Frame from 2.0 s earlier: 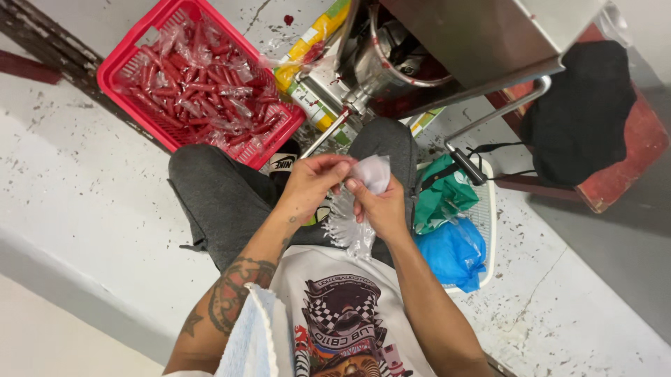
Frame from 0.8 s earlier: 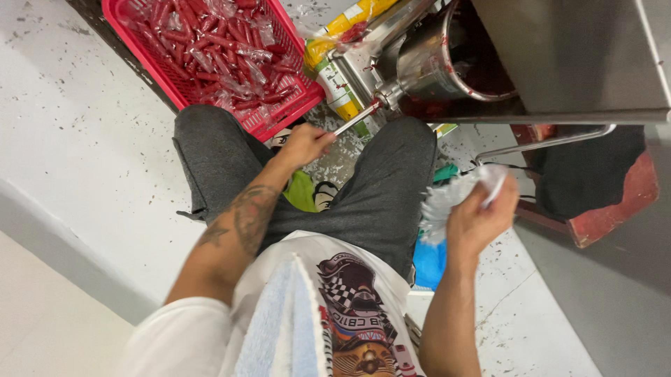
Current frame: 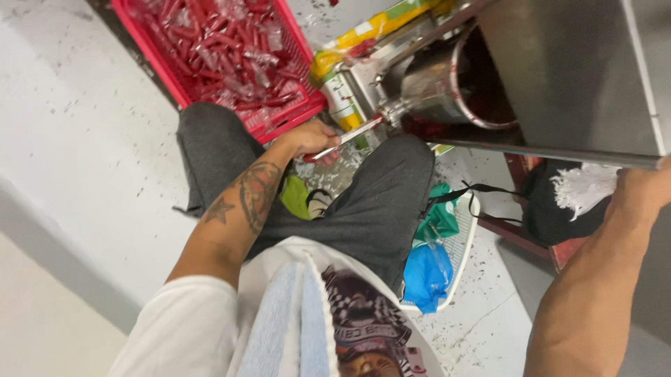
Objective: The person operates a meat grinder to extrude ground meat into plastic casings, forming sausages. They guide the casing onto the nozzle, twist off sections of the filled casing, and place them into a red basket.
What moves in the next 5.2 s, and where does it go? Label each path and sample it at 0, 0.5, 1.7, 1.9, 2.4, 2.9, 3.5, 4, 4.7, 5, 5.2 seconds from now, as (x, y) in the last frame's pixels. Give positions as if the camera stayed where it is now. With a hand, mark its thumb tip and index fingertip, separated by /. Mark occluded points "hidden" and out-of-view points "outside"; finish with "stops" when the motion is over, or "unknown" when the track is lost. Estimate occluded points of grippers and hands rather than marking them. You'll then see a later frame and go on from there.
bundle of clear plastic casings: (511, 226) (552, 189) (376, 220) (378, 221) (379, 212) (382, 217) (400, 207) (515, 202) (404, 291) (487, 326) (546, 332)
metal crank with black grip: (569, 187) (605, 160) outside stops
black cloth bag with straps: (561, 204) (561, 204) (561, 204) (561, 204) (561, 204) (561, 204) (561, 204) (588, 185) (484, 278) (496, 295) (617, 306)
clear plastic sausage casing: (320, 155) (303, 161) hidden hidden hidden hidden hidden hidden hidden hidden hidden
clear plastic sausage casing: hidden hidden (380, 176) (381, 185) (357, 176) (321, 170) hidden hidden hidden hidden hidden
left hand: (339, 141)/(339, 147) (323, 151)/(322, 158) (379, 180)/(376, 158) (383, 169)/(384, 166) (355, 150)/(352, 156) (326, 160)/(328, 155) (336, 146)/(333, 147) (218, 168)/(222, 164) (492, 271)/(482, 266) (425, 266)/(416, 267) (393, 225)/(379, 226)

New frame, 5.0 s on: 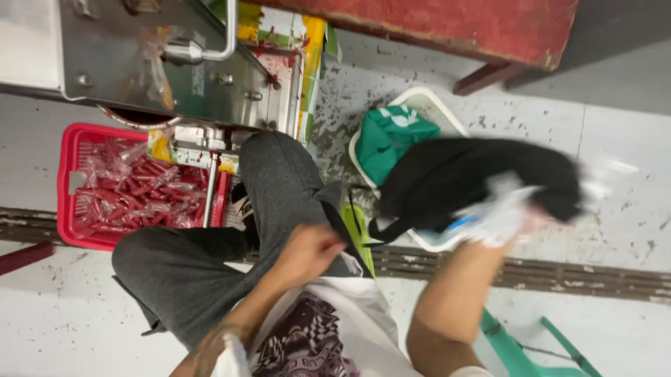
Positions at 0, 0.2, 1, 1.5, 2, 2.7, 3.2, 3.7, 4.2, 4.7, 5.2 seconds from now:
bundle of clear plastic casings: (503, 213) (536, 181) (422, 88) (340, 198) (275, 246) (284, 227) (282, 227) (285, 220) (330, 7) (324, 196) (333, 196)
metal crank with black grip: (231, 21) (231, 21) (231, 21) (231, 21) (231, 21) hidden hidden hidden outside (283, 101) (291, 100)
black cloth bag with straps: (472, 183) (566, 91) (431, 27) (394, 14) stops
clear plastic sausage casing: hidden hidden hidden hidden (248, 232) (214, 231) (215, 229) (220, 205) (225, 177) (219, 230) (215, 240)
left hand: (343, 245)/(337, 253) (281, 244)/(269, 257) (224, 257)/(226, 245) (248, 244)/(245, 225) (223, 227)/(226, 226) (218, 234)/(209, 232) (219, 233)/(213, 226) (220, 204)/(227, 204) (226, 178)/(230, 184) (217, 213)/(225, 213) (215, 224)/(224, 223)
right hand: (520, 183)/(546, 169) (624, 140)/(611, 128) (474, 8)/(464, 58) (339, 151)/(344, 154) (258, 207)/(265, 208) (263, 177)/(264, 185) (261, 177)/(263, 185) (267, 172)/(268, 179) outside (304, 150)/(310, 140) (310, 147)/(328, 151)

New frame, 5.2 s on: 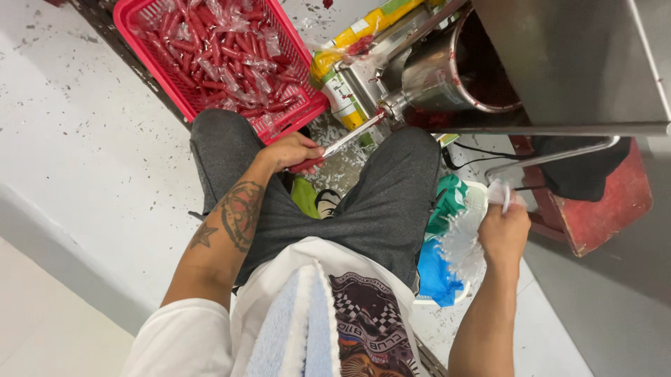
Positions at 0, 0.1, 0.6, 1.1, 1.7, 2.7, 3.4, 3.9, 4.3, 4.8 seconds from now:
bundle of clear plastic casings: (470, 230) (478, 220) (477, 219) (392, 235) (382, 222) (380, 210) (395, 205) (466, 193) (460, 225) (511, 294)
metal crank with black grip: (537, 160) (539, 154) (541, 150) (562, 146) (562, 146) (562, 146) (562, 146) (562, 146) (535, 162) (571, 209)
clear plastic sausage casing: hidden hidden hidden hidden hidden (365, 184) (308, 150) (356, 135) (324, 153) (315, 164)
left hand: (326, 154)/(324, 157) (328, 155)/(326, 158) (323, 161)/(326, 150) (320, 159)/(323, 154) (392, 174)/(379, 172) (365, 148)/(352, 154) (297, 158)/(301, 153) (360, 134)/(356, 141) (340, 145)/(337, 153) (334, 150)/(334, 158)
right hand: (502, 192)/(494, 201) (505, 185)/(496, 194) (502, 185)/(500, 191) (396, 190)/(392, 207) (374, 187)/(384, 180) (385, 173)/(387, 178) (408, 163)/(406, 185) (495, 177)/(510, 172) (483, 194)/(491, 193) (533, 272)/(559, 271)

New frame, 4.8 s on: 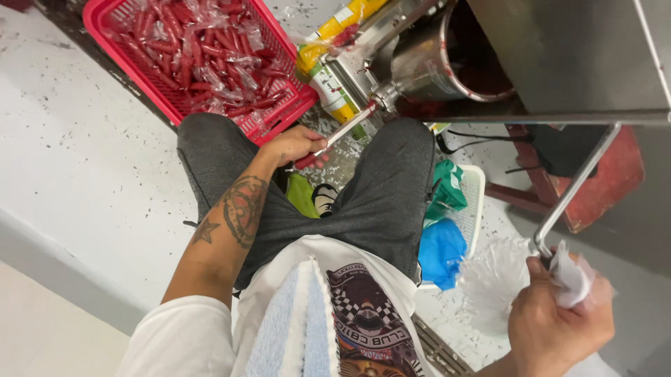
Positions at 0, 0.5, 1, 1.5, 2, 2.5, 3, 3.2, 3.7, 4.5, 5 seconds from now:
bundle of clear plastic casings: (514, 281) (513, 281) (506, 274) (441, 230) (387, 221) (387, 207) (394, 196) (393, 195) (466, 181) hidden hidden
metal crank with black grip: (571, 194) (569, 192) (566, 187) (541, 126) (541, 126) (541, 126) (541, 126) (541, 126) (541, 126) hidden hidden
clear plastic sausage casing: (309, 159) (303, 163) (299, 164) (298, 141) hidden hidden hidden hidden hidden hidden hidden
clear plastic sausage casing: hidden hidden hidden hidden (384, 167) (380, 185) (299, 144) (301, 143) (355, 112) (319, 150) (306, 158)
left hand: (327, 144)/(329, 152) (319, 147)/(320, 159) (314, 156)/(320, 158) (301, 138)/(297, 134) (389, 169)/(377, 156) (380, 158)/(374, 157) (291, 153)/(292, 143) (293, 153)/(295, 146) (363, 106)/(359, 116) (335, 136)/(331, 138) (325, 147)/(320, 146)
right hand: (535, 257)/(561, 256) (532, 255)/(560, 252) (525, 249)/(544, 242) (444, 204)/(472, 185) (380, 185)/(386, 192) (392, 163)/(387, 174) (416, 154)/(408, 165) (415, 156)/(406, 165) (501, 148)/(517, 141) unknown

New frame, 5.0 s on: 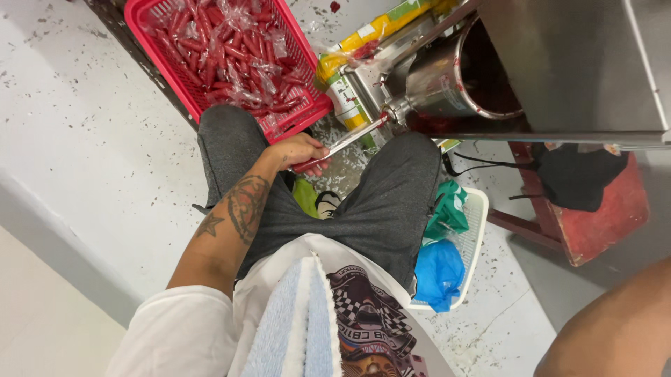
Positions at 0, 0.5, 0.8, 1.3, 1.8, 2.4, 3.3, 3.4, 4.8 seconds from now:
bundle of clear plastic casings: hidden (558, 302) (430, 252) (393, 227) (391, 223) (388, 214) stops
metal crank with black grip: hidden (629, 226) (536, 155) stops
clear plastic sausage casing: (311, 162) (309, 167) (296, 122) hidden hidden hidden hidden hidden hidden
clear plastic sausage casing: hidden hidden hidden (396, 176) (396, 186) (331, 163) (302, 160) (303, 150) (303, 147)
left hand: (331, 154)/(327, 153) (323, 163)/(333, 159) (288, 118)/(284, 113) (396, 177)/(383, 169) (395, 163)/(397, 160) (335, 173)/(331, 145) (308, 124)/(312, 111) (318, 114)/(319, 101) (297, 152)/(299, 151)

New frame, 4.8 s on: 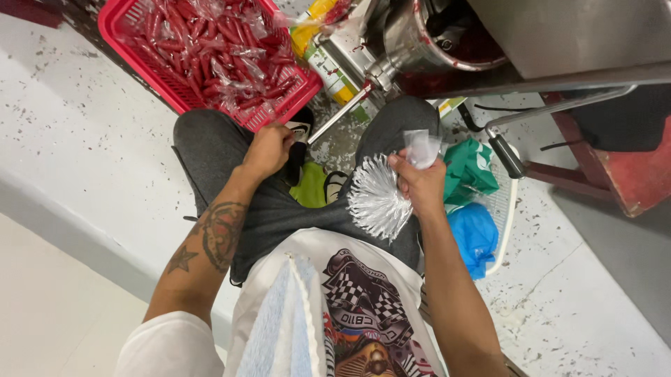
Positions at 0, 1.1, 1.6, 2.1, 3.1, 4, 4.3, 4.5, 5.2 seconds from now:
bundle of clear plastic casings: (386, 191) (450, 201) (560, 145) (668, 90) outside (376, 239) (377, 228) (372, 222) (386, 214)
metal crank with black grip: (537, 111) (540, 122) (654, 64) outside outside (539, 160) stops
clear plastic sausage casing: (297, 134) (330, 126) (334, 120) (312, 144) (303, 153) hidden hidden hidden hidden
clear plastic sausage casing: hidden hidden hidden hidden hidden (364, 184) (364, 169) (371, 167) (292, 137)
left hand: (291, 141)/(293, 139) (341, 133)/(327, 130) (338, 128)/(335, 131) (325, 133)/(325, 130) (312, 146)/(325, 135) (371, 193)/(365, 177) (370, 175)/(367, 152) (364, 160)/(370, 150) (286, 145)/(284, 137)
right hand: (389, 157)/(399, 155) (478, 188)/(495, 166) unknown

